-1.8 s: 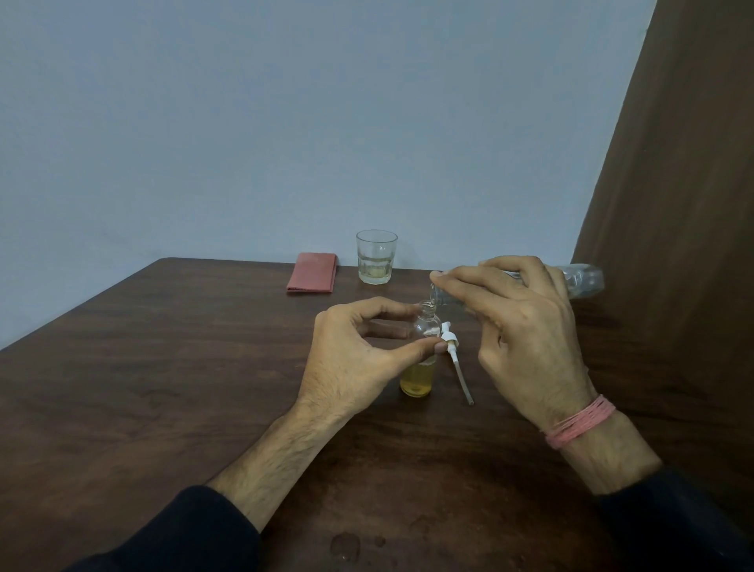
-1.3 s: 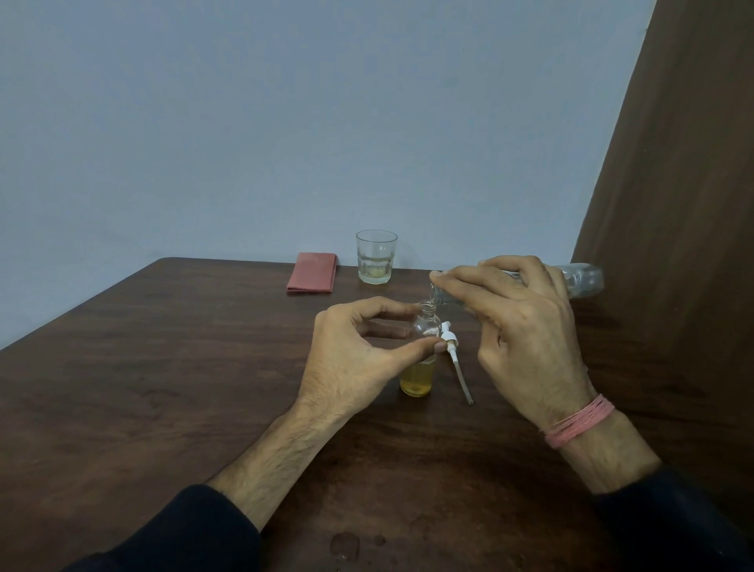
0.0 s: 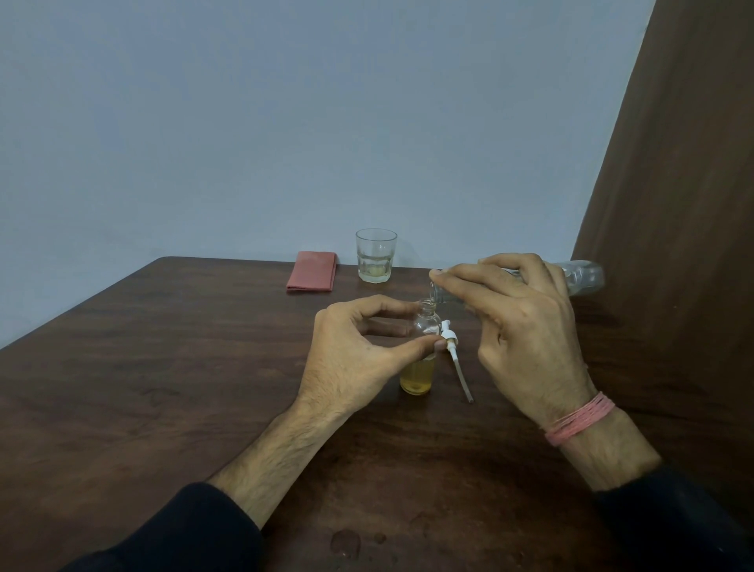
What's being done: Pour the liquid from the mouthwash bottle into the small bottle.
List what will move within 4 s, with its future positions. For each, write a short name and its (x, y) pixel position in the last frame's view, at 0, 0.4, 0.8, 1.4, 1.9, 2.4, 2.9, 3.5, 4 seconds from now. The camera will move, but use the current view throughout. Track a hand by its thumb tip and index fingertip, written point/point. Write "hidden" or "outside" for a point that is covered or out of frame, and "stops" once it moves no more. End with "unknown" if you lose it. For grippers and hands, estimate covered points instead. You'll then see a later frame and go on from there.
left hand: (442, 342)/(419, 309) (443, 341)/(418, 308) (443, 341)/(420, 309) (443, 343)/(418, 308) (442, 342)/(418, 308) (443, 343)/(418, 309) (443, 349)/(418, 309) (442, 349)/(416, 310) (428, 327)/(416, 311)

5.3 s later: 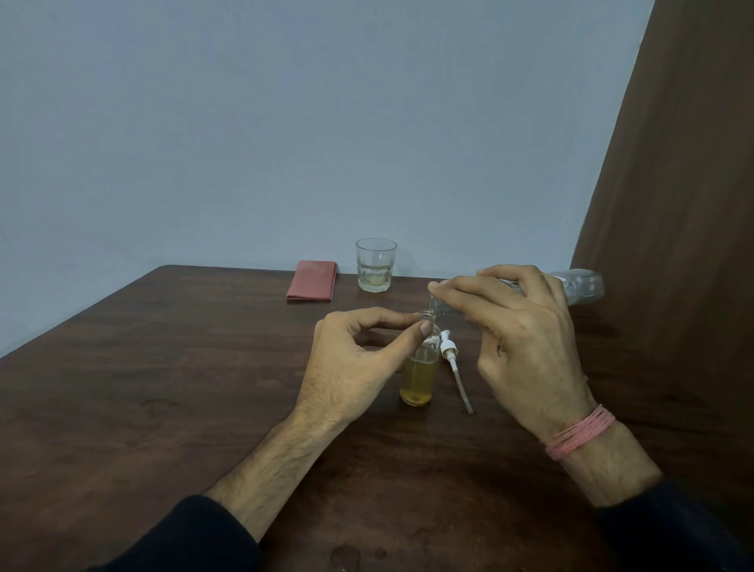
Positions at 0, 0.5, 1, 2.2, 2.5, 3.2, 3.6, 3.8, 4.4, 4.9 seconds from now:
left hand: (421, 329)/(417, 322) (419, 327)/(417, 322) (434, 353)/(419, 321) (426, 338)/(416, 321) (429, 337)/(416, 322) (443, 358)/(418, 319) stops

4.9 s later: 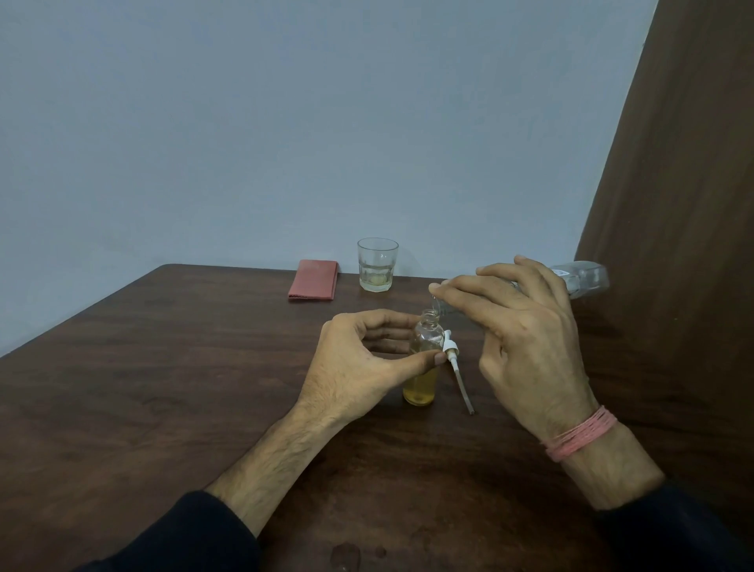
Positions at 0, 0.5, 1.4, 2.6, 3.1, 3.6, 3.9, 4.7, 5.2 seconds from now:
clear Listerine mouthwash bottle: (518, 287) (518, 286) (517, 285) (514, 281) (514, 274) (513, 269) (509, 262) (487, 232) (464, 221)
right hand: (494, 325)/(445, 282) (495, 323)/(445, 282) (494, 324)/(445, 282) (491, 319)/(441, 282) (490, 317)/(438, 285) (485, 316)/(437, 286) (483, 311)/(433, 286) (466, 290)/(424, 293) (434, 290)/(420, 299)

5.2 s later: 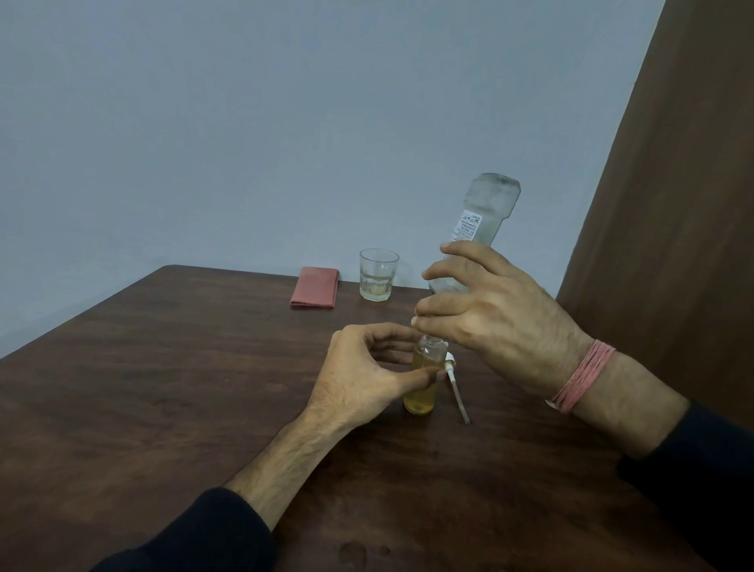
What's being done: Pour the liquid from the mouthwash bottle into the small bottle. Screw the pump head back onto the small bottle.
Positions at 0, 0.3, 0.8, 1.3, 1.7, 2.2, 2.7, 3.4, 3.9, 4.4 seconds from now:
clear Listerine mouthwash bottle: (469, 245) (455, 244) (492, 250) (506, 327) (514, 348) (516, 349) (516, 347) (526, 344) stops
small clear bottle: (425, 374) (425, 374) (427, 373) (422, 367) (414, 358) (412, 356) (411, 356) (404, 353) (402, 352) (392, 347)
white pump head with tube: (450, 366) (450, 366) (450, 366) (450, 366) (450, 366) (450, 366) (450, 366) (450, 366) (441, 353) (437, 315)
left hand: (442, 372)/(423, 339) (441, 374)/(423, 340) (443, 374)/(425, 339) (439, 369)/(425, 331) (426, 358)/(411, 319) (427, 358)/(407, 315) (426, 361)/(406, 318) (418, 358)/(401, 313) (416, 359)/(403, 314) (409, 353)/(386, 314)
right hand: (439, 308)/(424, 315) (437, 308)/(433, 324) (480, 307)/(433, 308) (495, 316)/(504, 261) (524, 330)/(530, 284) (522, 334)/(527, 285) (524, 340)/(534, 285) (448, 366)/(435, 339) (429, 382)/(436, 359) (437, 324)/(430, 306)

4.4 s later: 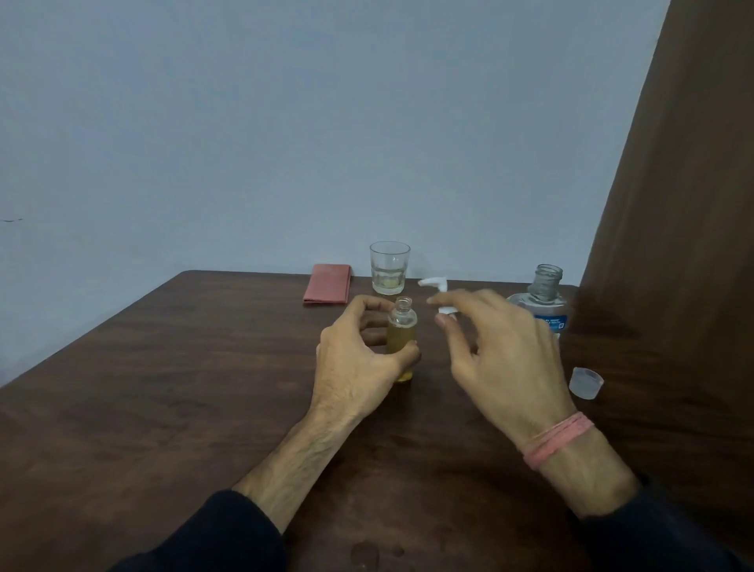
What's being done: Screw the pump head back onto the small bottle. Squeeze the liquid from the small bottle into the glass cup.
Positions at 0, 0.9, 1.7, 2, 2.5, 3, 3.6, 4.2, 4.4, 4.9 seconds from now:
small clear bottle: (402, 340) (444, 367) (426, 358) (426, 358) (425, 357) (428, 361) (432, 363) (431, 359) (432, 356) (426, 342)
white pump head with tube: (445, 304) (495, 256) (431, 308) (432, 309) (429, 309) (433, 312) (440, 311) (436, 312) (436, 311) (428, 300)
left hand: (420, 345)/(394, 306) (452, 377)/(437, 337) (439, 362)/(421, 327) (437, 362)/(419, 328) (440, 360)/(421, 325) (434, 367)/(424, 330) (434, 372)/(434, 337) (420, 379)/(427, 335) (386, 363)/(399, 322) (411, 278)/(363, 253)
right hand: (446, 314)/(437, 295) (487, 276)/(502, 254) (440, 314)/(444, 293) (435, 314)/(430, 290) (429, 327)/(430, 301) (440, 319)/(433, 298) (436, 317)/(433, 306) (414, 350)/(449, 274) (408, 352)/(446, 273) (402, 347)/(438, 268)

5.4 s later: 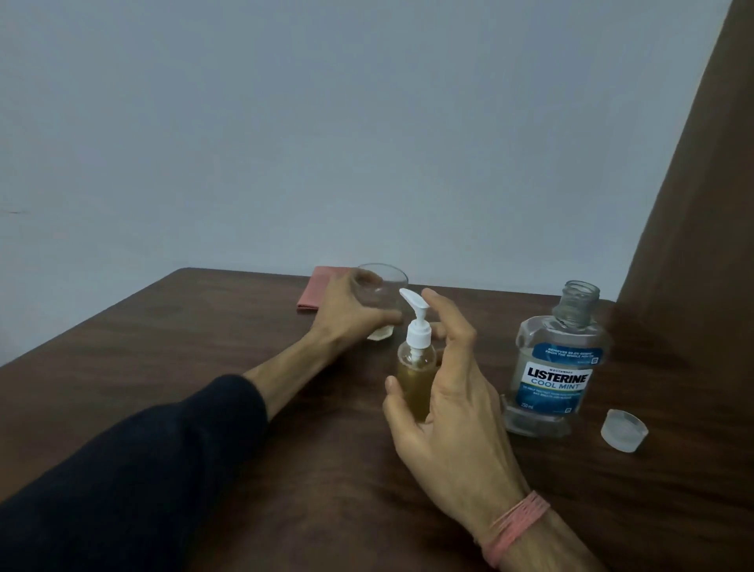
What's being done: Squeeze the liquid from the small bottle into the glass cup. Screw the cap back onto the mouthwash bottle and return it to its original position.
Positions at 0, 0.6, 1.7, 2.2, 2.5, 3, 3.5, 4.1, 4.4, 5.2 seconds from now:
small clear bottle: (415, 381) (415, 407) (414, 408) (414, 411) (408, 415) (419, 414) (428, 395) (431, 392) (432, 394) (440, 357)
white pump head with tube: (418, 330) (412, 353) (411, 361) (413, 363) (405, 370) (424, 346) (439, 333) (442, 332) (442, 332) (447, 305)
clear glass cup: (379, 300) (329, 357) (340, 366) (333, 355) (334, 359) (334, 357) (319, 363) (327, 374) (328, 380) (342, 346)
left hand: (402, 323)/(378, 288) (360, 391)/(338, 317) (386, 401)/(352, 318) (373, 383)/(340, 303) (382, 385)/(348, 306) (389, 384)/(347, 314) (378, 369)/(333, 317) (390, 388)/(342, 328) (395, 400)/(338, 321) (387, 384)/(333, 346)
right hand: (392, 386)/(427, 293) (389, 404)/(401, 314) (389, 402)/(395, 328) (389, 400)/(396, 336) (385, 405)/(387, 345) (402, 373)/(424, 309) (423, 364)/(445, 291) (427, 363)/(429, 314) (426, 370)/(435, 315) (423, 377)/(450, 357)

